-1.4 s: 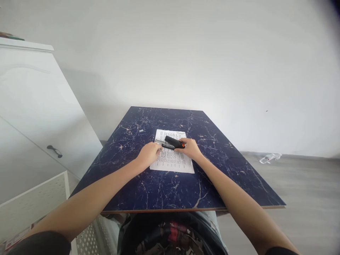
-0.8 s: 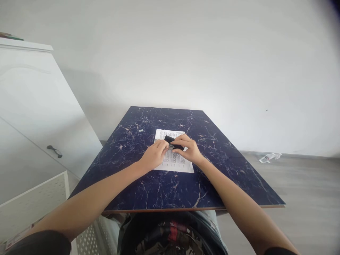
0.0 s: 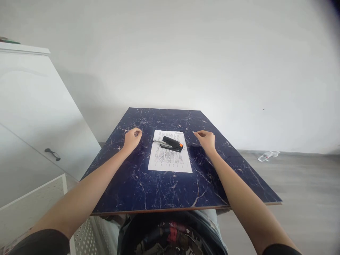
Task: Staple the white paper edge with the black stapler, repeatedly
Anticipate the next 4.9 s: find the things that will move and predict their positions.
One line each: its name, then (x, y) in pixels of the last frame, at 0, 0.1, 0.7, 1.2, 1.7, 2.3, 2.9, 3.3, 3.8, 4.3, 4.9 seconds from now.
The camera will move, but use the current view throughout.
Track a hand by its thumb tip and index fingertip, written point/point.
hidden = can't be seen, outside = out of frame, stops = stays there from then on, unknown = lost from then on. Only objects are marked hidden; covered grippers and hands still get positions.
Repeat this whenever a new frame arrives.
small strip of staples: hidden hidden hidden hidden hidden hidden hidden hidden hidden (146, 129) (151, 135)
small strip of staples: (194, 132) (198, 134) hidden hidden hidden hidden hidden hidden hidden hidden (201, 134)
left hand: (141, 132)/(143, 132) (140, 133)/(142, 132) (143, 138)/(142, 132) (144, 138)/(143, 131) (145, 138)/(144, 132) (146, 138)/(145, 132) (145, 138)/(144, 132) (145, 138)/(145, 133) (143, 137)/(145, 134) (144, 132)/(148, 130) (153, 136)/(154, 132)
right hand: (195, 132)/(195, 134) (199, 133)/(199, 135) (200, 137)/(200, 133) (200, 137)/(200, 133) (200, 137)/(200, 133) (200, 137)/(200, 134) (200, 137)/(200, 134) (200, 138)/(200, 134) (200, 138)/(200, 134) (200, 134)/(200, 130) (173, 146)/(171, 136)

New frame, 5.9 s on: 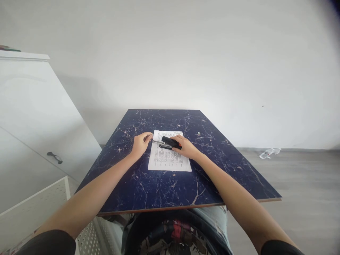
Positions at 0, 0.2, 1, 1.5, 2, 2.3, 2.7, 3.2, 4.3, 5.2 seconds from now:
small strip of staples: (150, 135) (150, 135) (151, 137) (153, 138) (156, 140) (156, 140) (154, 139) (156, 140) hidden hidden
left hand: (152, 136)/(154, 134) (152, 136)/(154, 134) (155, 139)/(156, 136) (156, 140)/(157, 137) (157, 142)/(159, 139) (158, 142)/(159, 140) (158, 141)/(157, 138) (158, 140)/(158, 140) stops

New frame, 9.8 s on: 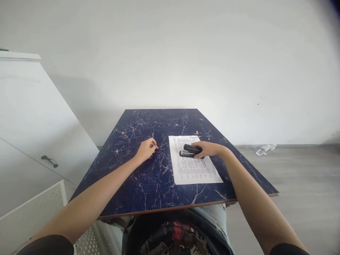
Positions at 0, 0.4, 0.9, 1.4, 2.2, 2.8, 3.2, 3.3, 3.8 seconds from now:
black stapler with orange button: (192, 151) (215, 154) (218, 155) (218, 155) (218, 155) (218, 155) (218, 154) (217, 154) (148, 151)
white printed paper: (192, 159) (215, 162) (216, 163) (216, 163) (216, 163) (216, 163) (216, 163) (216, 163) (147, 159)
left hand: (155, 147)/(156, 146) (155, 147)/(156, 146) (156, 146)/(158, 148) (157, 150)/(159, 155) (157, 151)/(160, 155) (167, 165)/(169, 173) (186, 207)/(188, 213) (190, 212)/(190, 215) (192, 219)/(191, 215)
right hand: (196, 157)/(192, 153) (217, 161)/(213, 155) (203, 148)/(199, 135) (163, 147)/(162, 147) (163, 148)/(162, 149) (200, 147)/(198, 143) (223, 162)/(217, 151) (218, 160)/(214, 152) (152, 156)/(151, 151)

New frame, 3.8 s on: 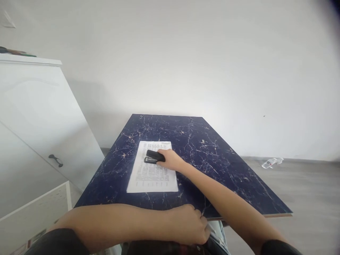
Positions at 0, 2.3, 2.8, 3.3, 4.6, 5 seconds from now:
black stapler with orange button: (155, 157) (141, 159) (141, 159) (141, 159) (151, 155) (187, 137)
white printed paper: (154, 166) (139, 165) (139, 165) (139, 165) (139, 165) (166, 155)
right hand: (159, 163)/(158, 158) (149, 126)/(150, 128) (148, 129)/(153, 131) (147, 129)/(153, 130) (156, 159)/(153, 154) (187, 141)/(187, 138)

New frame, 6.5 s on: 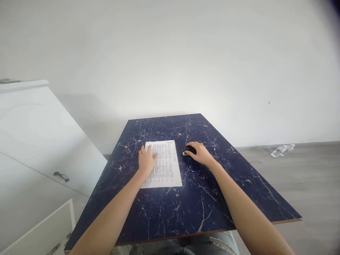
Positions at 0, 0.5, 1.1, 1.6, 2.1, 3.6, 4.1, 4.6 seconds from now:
white printed paper: (161, 164) (158, 164) (158, 165) (163, 163) (164, 162) (168, 163) stops
left hand: (155, 152)/(149, 146) (151, 154)/(143, 152) (150, 154)/(146, 149) (153, 151)/(150, 148) (155, 150)/(151, 148) (157, 151)/(155, 148) stops

